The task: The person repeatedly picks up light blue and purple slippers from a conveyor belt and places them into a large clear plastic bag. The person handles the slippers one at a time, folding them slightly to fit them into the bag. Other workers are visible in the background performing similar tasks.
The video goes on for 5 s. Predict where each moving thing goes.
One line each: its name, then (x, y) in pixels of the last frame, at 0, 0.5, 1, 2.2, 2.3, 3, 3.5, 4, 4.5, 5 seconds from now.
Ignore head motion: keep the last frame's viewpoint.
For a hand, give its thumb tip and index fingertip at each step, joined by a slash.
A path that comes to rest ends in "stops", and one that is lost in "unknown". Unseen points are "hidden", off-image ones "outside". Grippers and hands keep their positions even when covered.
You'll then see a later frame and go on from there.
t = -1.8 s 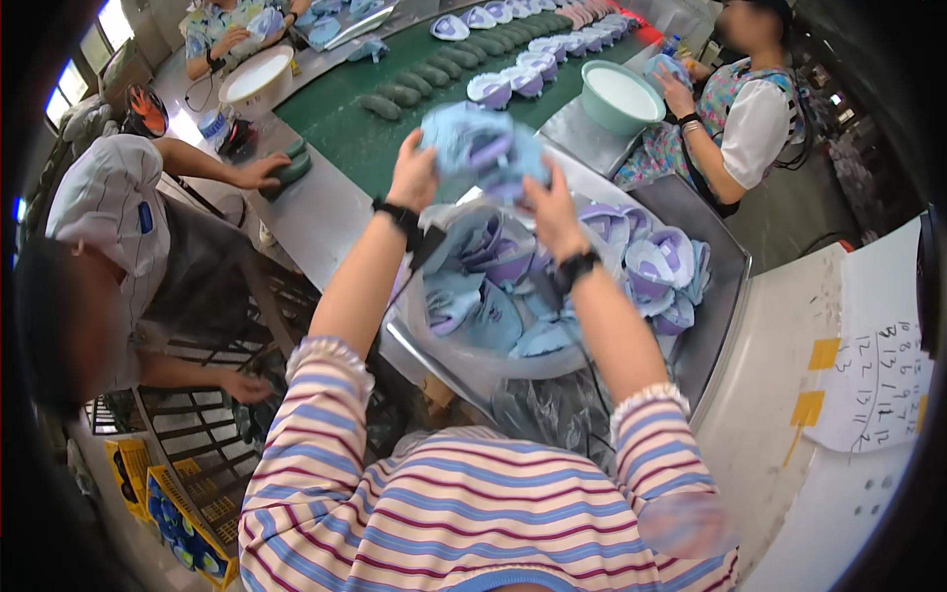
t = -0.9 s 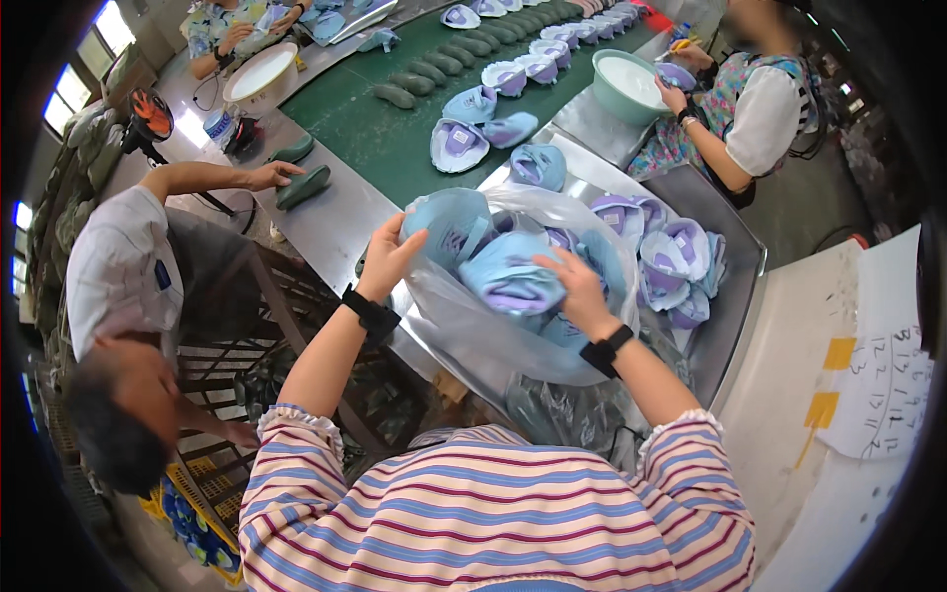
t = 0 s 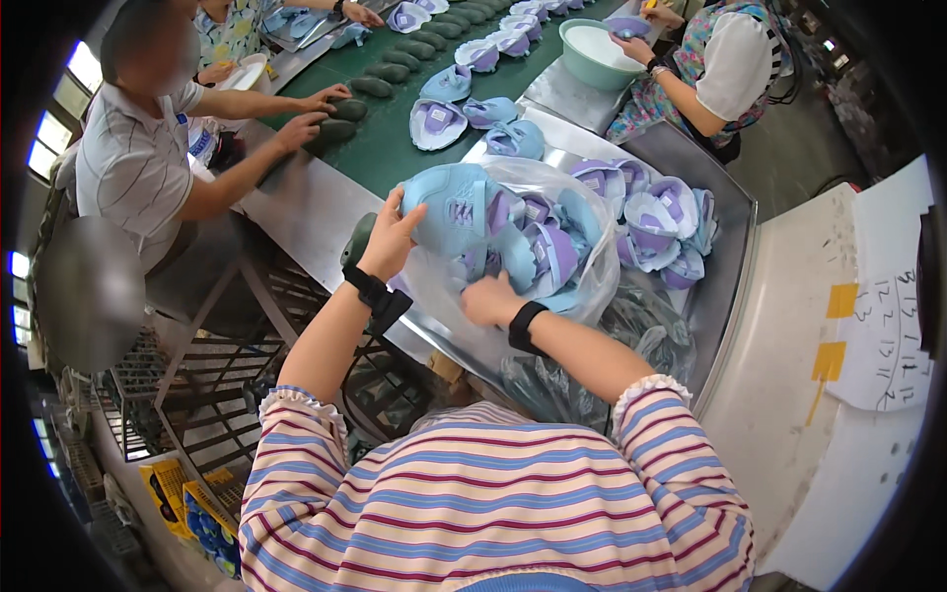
blue and purple slipper upper: (448, 207) (426, 214) (398, 213) (403, 206) (413, 208) (443, 150) (484, 173) (415, 131) (492, 205) (444, 196)
blue and purple slipper upper: (512, 255) (512, 255) (511, 255) (541, 267) (544, 276) (533, 265) (503, 237) (432, 173) (507, 240) (478, 134)
left hand: (423, 204)/(416, 186) (390, 219)/(380, 198) (382, 225)/(375, 205) (365, 201)/(352, 194) (379, 198)/(367, 190) (402, 152)/(407, 144) (498, 220)/(482, 179) (389, 114)/(400, 123) (478, 184)/(483, 196) (416, 203)/(417, 185)
right hand: (472, 310)/(478, 303) (486, 361)/(475, 362) (506, 292)/(499, 287) (565, 246)/(551, 211) (571, 246)/(553, 211) (576, 269)/(572, 238) (519, 205)/(520, 168) (537, 253)/(550, 217) (520, 205)/(519, 203) (502, 133)/(508, 110)

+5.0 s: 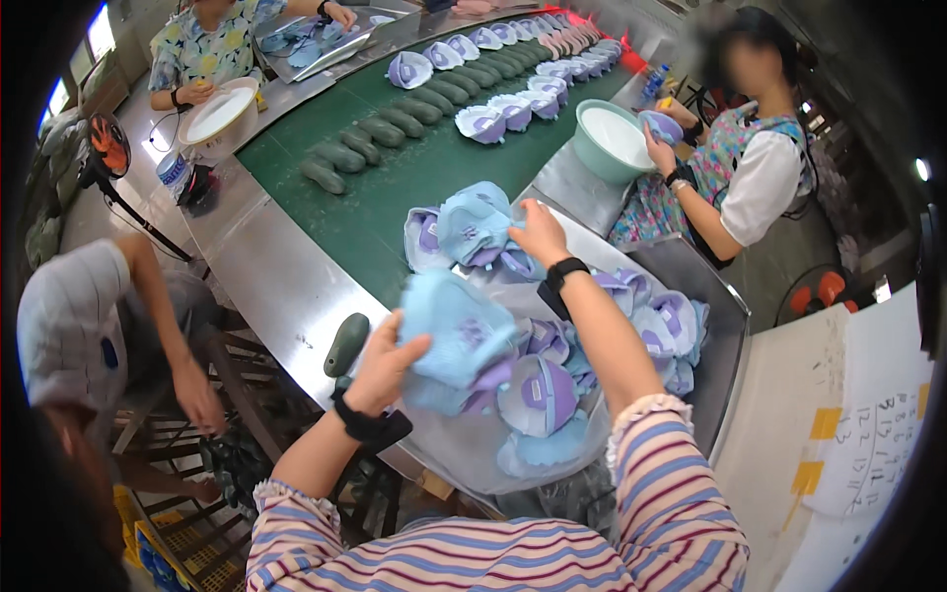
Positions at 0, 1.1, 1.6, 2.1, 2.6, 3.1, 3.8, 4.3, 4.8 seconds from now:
large clear plastic bag: (511, 407) (511, 407) (511, 407) (511, 407) (497, 382) (498, 387) (524, 408) stops
blue and purple slipper upper: (456, 333) (278, 96) (281, 129) stops
blue and purple slipper upper: hidden hidden hidden (436, 366) (457, 380) (440, 382) (441, 361) (471, 359) (480, 221)
blue and purple slipper upper: hidden hidden hidden hidden hidden hidden hidden (482, 432) (540, 404)
left hand: (424, 337)/(422, 310) (283, 122)/(280, 118) (472, 464)/(505, 450) outside (426, 409)/(425, 358) (419, 435)/(423, 420) (432, 378)/(428, 354) (457, 364)/(446, 343) (496, 320)/(479, 274)
right hand: (510, 236)/(519, 210) (558, 377)/(555, 350) (527, 428)/(518, 411) (438, 403)/(435, 392) (481, 381)/(477, 371) (571, 388)/(571, 369) (553, 415)/(553, 389) (488, 430)/(486, 409) (575, 391)/(568, 384)

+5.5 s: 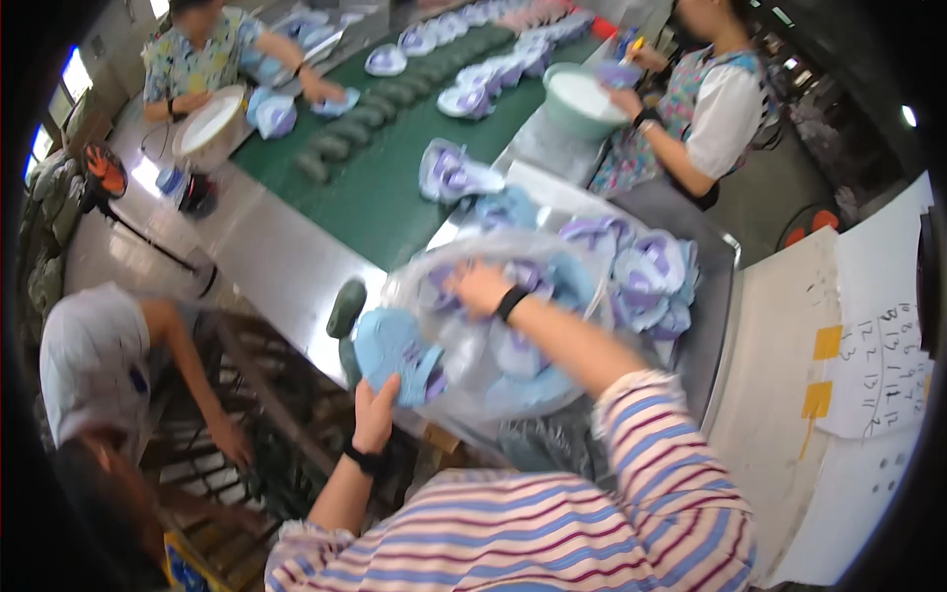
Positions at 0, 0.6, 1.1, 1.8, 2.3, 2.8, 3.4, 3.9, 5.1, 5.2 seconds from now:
blue and purple slipper upper: (397, 355) (414, 339) (392, 335) (519, 373) (553, 366) (562, 334) (367, 208) (290, 125) stops
bunch of blue and purple slipper uppers: (459, 284) (514, 276) (504, 248) (492, 227) (494, 237) (515, 243) (361, 190) (290, 99) stops
blue and purple slipper upper: hidden hidden hidden hidden hidden hidden (546, 303) (546, 303) (498, 306) (478, 322)
left hand: (398, 378)/(399, 360) (392, 361)/(383, 339) (374, 342)/(359, 315) (462, 260)/(458, 258) (469, 275)/(473, 265) (493, 306)/(495, 283) (349, 192)/(337, 196) (484, 307)/(488, 287) (481, 299)/(479, 291) (464, 311)/(467, 306)
right hand: (473, 314)/(455, 283) (494, 299)/(475, 276) (560, 286)/(544, 248) (573, 285)/(544, 283) (569, 280)/(541, 273) (555, 277)/(542, 270) (524, 371)/(518, 351) (535, 342)/(536, 323) (567, 381)/(552, 353) (563, 388)/(541, 360)

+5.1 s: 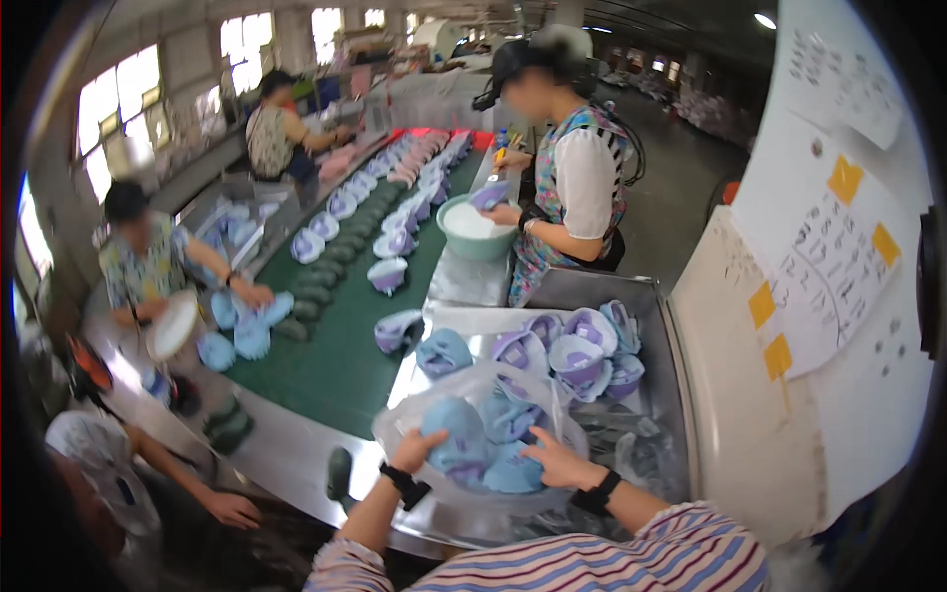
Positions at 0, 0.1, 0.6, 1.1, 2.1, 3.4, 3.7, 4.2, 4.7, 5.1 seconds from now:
blue and purple slipper upper: (456, 435) (446, 453) (423, 477) (424, 454) (395, 407) (389, 457) (383, 463) (364, 472) (417, 487) (434, 482)
blue and purple slipper upper: hidden hidden (545, 453) (535, 421) (461, 408) (360, 367) stops
blue and purple slipper upper: hidden hidden hidden hidden (483, 477) (477, 467) (415, 350) (412, 291) stops
blue and purple slipper upper: hidden hidden hidden hidden hidden (467, 489) (467, 489) (466, 427) (425, 490) (441, 487)
left hand: (444, 435)/(443, 429) (434, 449)/(439, 444) (407, 472)/(413, 464) (416, 470)/(416, 452) (400, 422)/(403, 401) (387, 478)/(391, 463) (385, 490)/(383, 470) (372, 500)/(369, 478) (414, 494)/(406, 484) (419, 491)/(420, 481)
right hand: (546, 471)/(521, 455) (545, 478)/(514, 464) (552, 467)/(544, 441) (563, 437)/(567, 420) (486, 349)/(471, 346) (511, 476)/(487, 450) (464, 421)/(449, 395) (503, 431)/(486, 426) (504, 447)/(496, 431) (520, 428)/(505, 414)

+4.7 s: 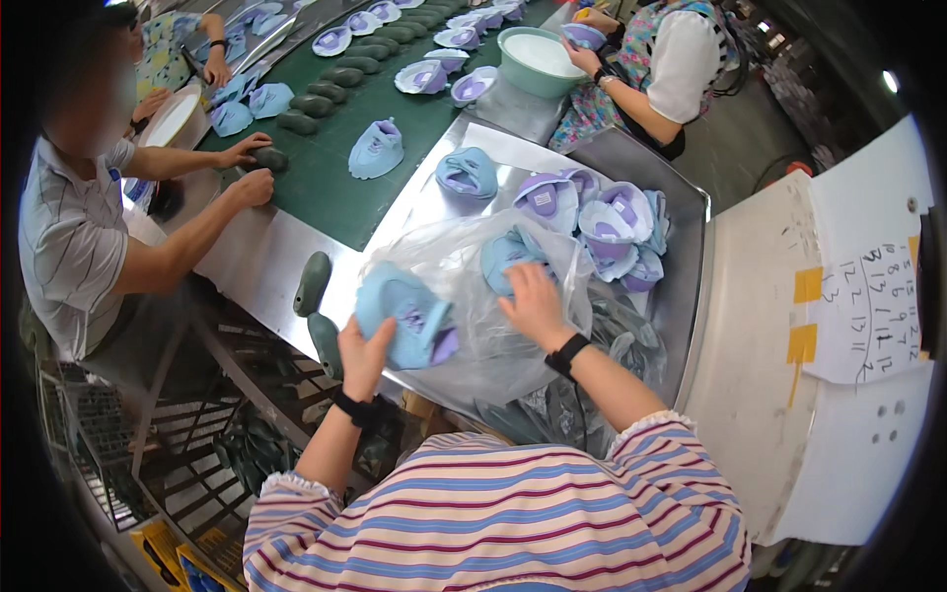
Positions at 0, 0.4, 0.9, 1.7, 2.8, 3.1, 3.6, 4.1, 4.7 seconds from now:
blue and purple slipper upper: (404, 315) (425, 314) (412, 299) (270, 167) (235, 231) (456, 333) (393, 296) (377, 268) (321, 198)
blue and purple slipper upper: (513, 260) (513, 257) (442, 309) (352, 175) stops
blue and purple slipper upper: hidden hidden (524, 264) (512, 259) (441, 143) (381, 132) (381, 132) hidden hidden
blue and purple slipper upper: hidden hidden hidden hidden (515, 277) (512, 277) (518, 305) (461, 190) (465, 214)
left hand: (395, 322)/(389, 308) (401, 319)/(405, 307) (396, 309)/(397, 288) (266, 215)/(266, 192) (255, 270)/(240, 251) (407, 352)/(425, 344) (374, 314)/(379, 294) (353, 279)/(353, 263) (307, 193)/(310, 188)
right hand: (507, 295)/(505, 274) (527, 280)/(517, 259) (494, 328)/(477, 302) (532, 267)/(537, 254) (486, 212)/(480, 212) (532, 283)/(529, 271) (556, 293)/(526, 274) (465, 220)/(463, 172) (536, 369)/(510, 338)

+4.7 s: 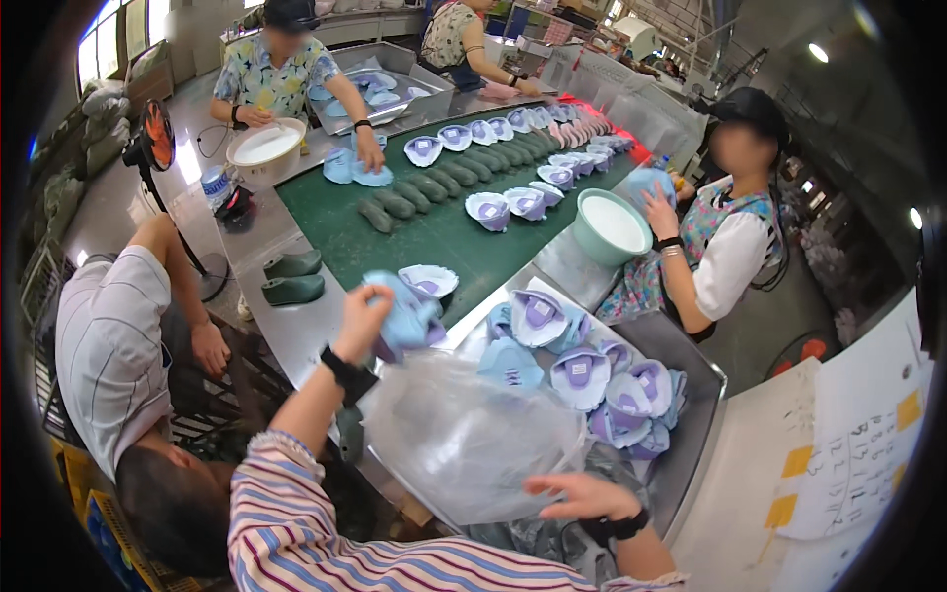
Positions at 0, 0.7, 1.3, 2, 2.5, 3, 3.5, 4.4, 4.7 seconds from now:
large clear plastic bag: (471, 437) (471, 437) (457, 438) (443, 472) (526, 554) outside outside hidden outside
blue and purple slipper upper: (402, 314) (372, 156) (372, 156) (372, 156) (372, 156) hidden hidden hidden hidden
blue and purple slipper upper: hidden hidden hidden hidden (425, 519) (447, 466) (614, 415) hidden hidden
left hand: (385, 299)/(388, 295) (460, 364)/(443, 314) (385, 441)/(360, 400) (407, 416)/(407, 407) (507, 591)/(532, 581) (426, 475)/(442, 437) (595, 541)/(632, 498) outside outside
right hand: (546, 511)/(529, 481) (609, 499)/(668, 446) (772, 508)/(780, 492) (478, 497)/(471, 488) (546, 575)/(562, 548) outside outside unknown

